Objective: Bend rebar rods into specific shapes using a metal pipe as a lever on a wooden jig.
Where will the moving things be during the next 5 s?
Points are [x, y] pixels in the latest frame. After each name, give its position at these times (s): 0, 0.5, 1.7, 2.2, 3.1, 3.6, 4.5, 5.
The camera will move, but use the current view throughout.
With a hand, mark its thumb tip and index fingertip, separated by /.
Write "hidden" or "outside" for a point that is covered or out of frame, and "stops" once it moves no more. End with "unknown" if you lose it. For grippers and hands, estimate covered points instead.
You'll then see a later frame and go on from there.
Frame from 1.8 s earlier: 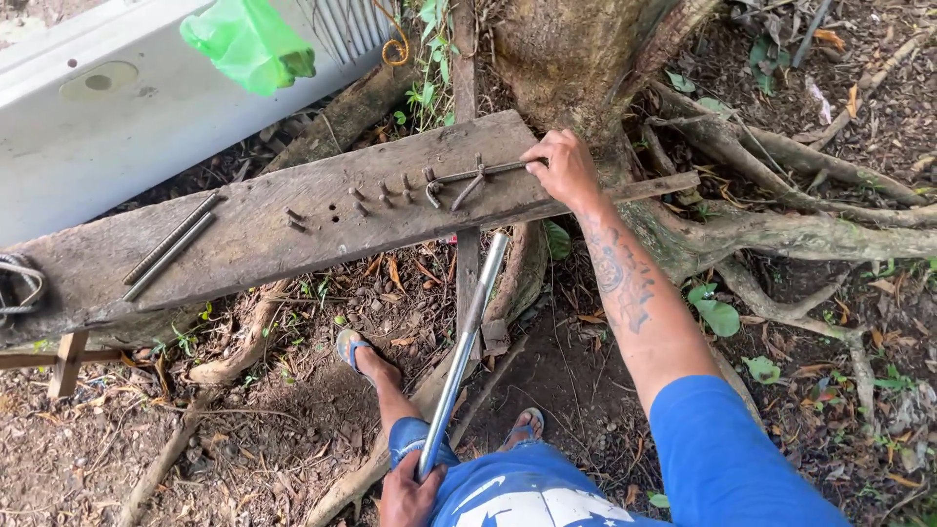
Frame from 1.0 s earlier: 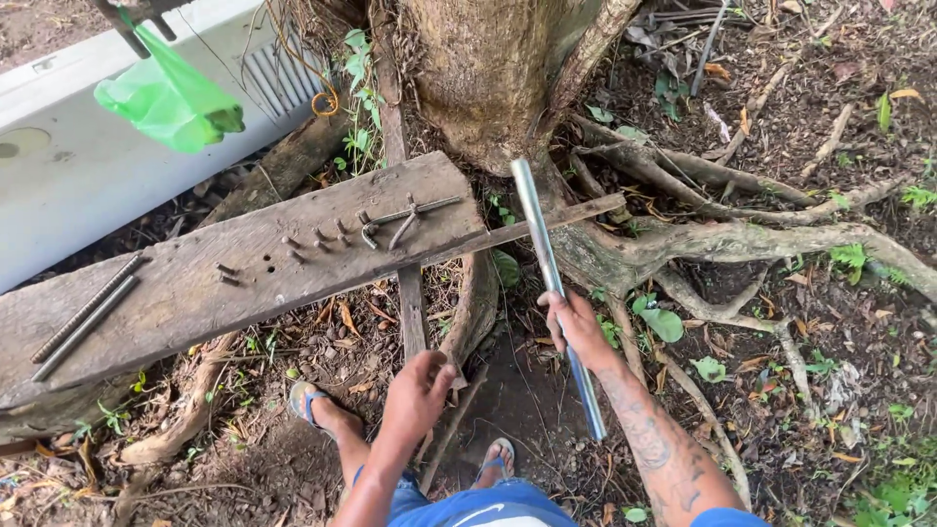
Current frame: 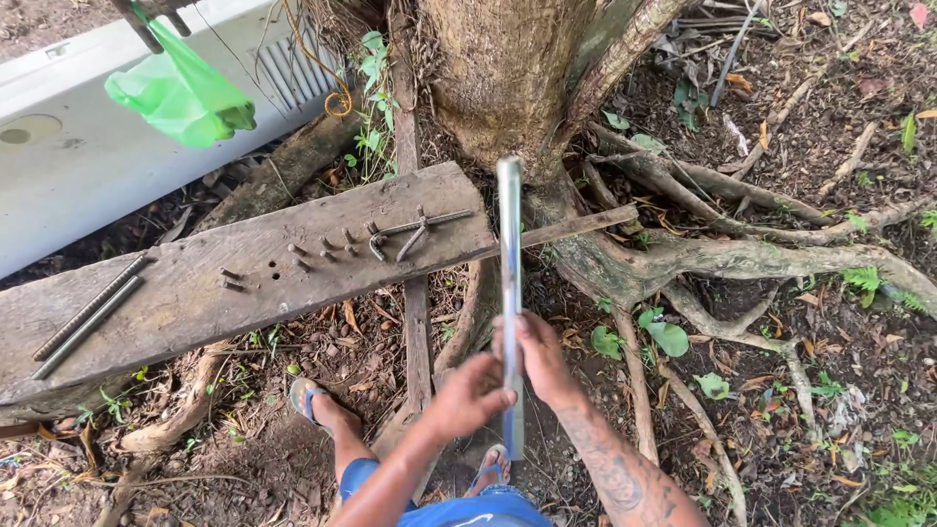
shiny metal pipe: [511, 309] [330, 350] [324, 375] [375, 363] [429, 348] [419, 379] [482, 354] [440, 363]
rebar rod with hooked end: [414, 225] [394, 228] [415, 202] [413, 213] [393, 220] [398, 220] stops
left hand: [515, 397]/[508, 377] [364, 434]/[359, 436] [349, 459]/[346, 460] [382, 451]/[377, 453] [423, 427]/[412, 436] [426, 412]/[422, 421] [505, 383]/[501, 389] [448, 388]/[445, 396]
right hand: [523, 321]/[502, 327] [395, 263]/[391, 202] [464, 210]/[454, 182] [461, 223]/[452, 199] [454, 222]/[439, 201] [462, 208]/[443, 198] [463, 205]/[448, 201] [463, 213]/[446, 199]

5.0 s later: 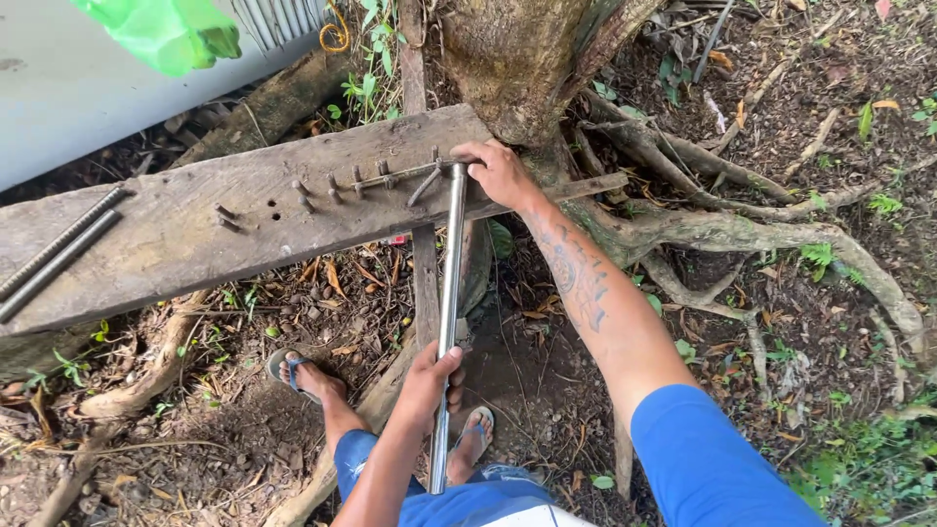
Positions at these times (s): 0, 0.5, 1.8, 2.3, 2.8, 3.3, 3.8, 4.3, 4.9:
shiny metal pipe: [448, 325] [431, 323] [422, 301] [426, 274] [417, 320] [478, 335] [475, 350] [498, 344] [499, 329]
right hand: [473, 169]/[455, 153] [475, 177]/[456, 158] [397, 405]/[358, 391] [335, 356]/[341, 352] [398, 413]/[381, 402] [493, 384]/[488, 343] [474, 382]/[469, 337] [493, 377]/[487, 330] [517, 371]/[510, 330]

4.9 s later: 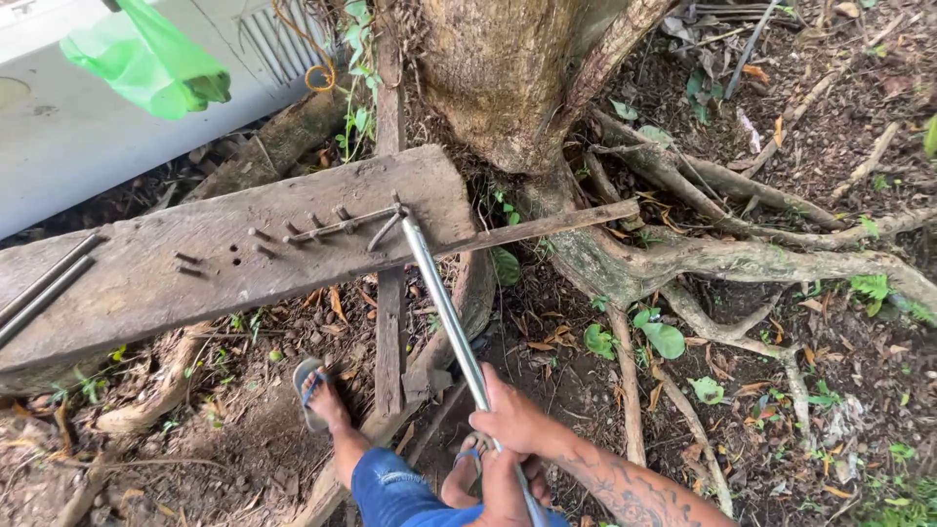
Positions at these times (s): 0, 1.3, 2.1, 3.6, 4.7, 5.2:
shiny metal pipe: [468, 365] [493, 351] [513, 339] [534, 324] [499, 342] [493, 363]
left hand: [523, 442]/[528, 454] [556, 403]/[557, 421] [590, 388]/[591, 407] [628, 363]/[626, 373] [566, 390]/[562, 406] [552, 406]/[551, 417]
right hand: [478, 414]/[478, 366] [583, 500]/[579, 416] [612, 472]/[610, 403] [648, 447]/[636, 372] [577, 484]/[572, 401] [548, 437]/[529, 390]

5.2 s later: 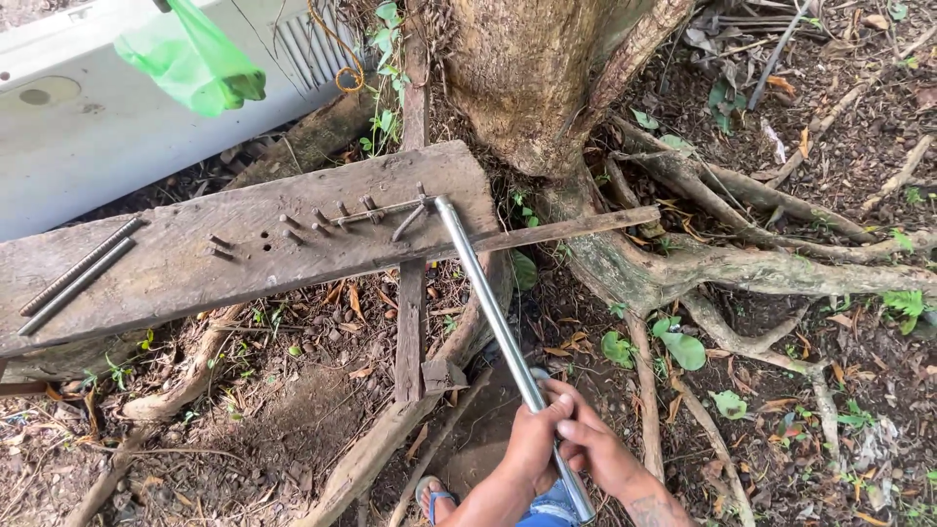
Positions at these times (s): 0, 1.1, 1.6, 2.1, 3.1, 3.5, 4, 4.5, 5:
shiny metal pipe: [509, 351] hidden hidden [227, 322] [361, 469] [354, 453] [384, 479] [412, 439] [461, 362]
rebar rod with hooked end: [388, 209] [424, 223] [435, 199] [449, 207] [436, 214] [425, 216] [401, 226] [397, 230] [393, 236]
right hand: [562, 424]/[544, 380] [334, 299]/[333, 260] [339, 283]/[339, 240] [378, 267]/[368, 235] [473, 222]/[475, 215] [468, 211]/[470, 204] [449, 224]/[450, 211] [453, 231]/[445, 216] [454, 227]/[442, 222]

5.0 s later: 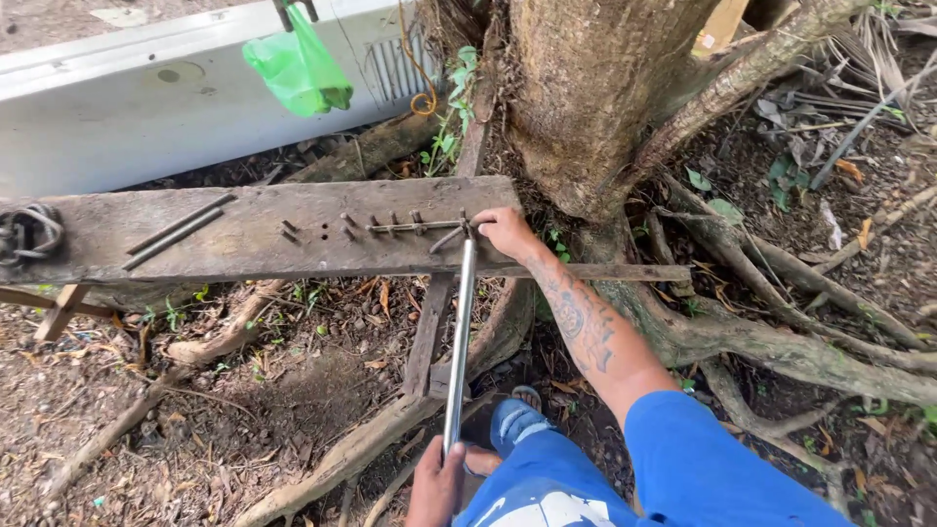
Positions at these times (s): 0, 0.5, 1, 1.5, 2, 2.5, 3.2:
shiny metal pipe: [460, 351] [464, 349] [457, 367] [455, 353] [456, 350] [489, 364] [534, 350]
rebar rod with hooked end: [425, 225] [416, 220] [405, 221] [403, 224] [412, 220] [405, 226] [397, 234]
left hand: [459, 444]/[460, 454] [476, 438]/[479, 446] [490, 461]/[491, 466] [473, 449]/[477, 454] [471, 443]/[471, 437] [529, 426]/[521, 425] [586, 381]/[580, 390]
right hand: [481, 229]/[473, 222] [471, 222]/[462, 217] [463, 231]/[449, 220] [462, 229]/[451, 225] [476, 229]/[460, 217] [467, 241]/[460, 204] [479, 260]/[470, 233]

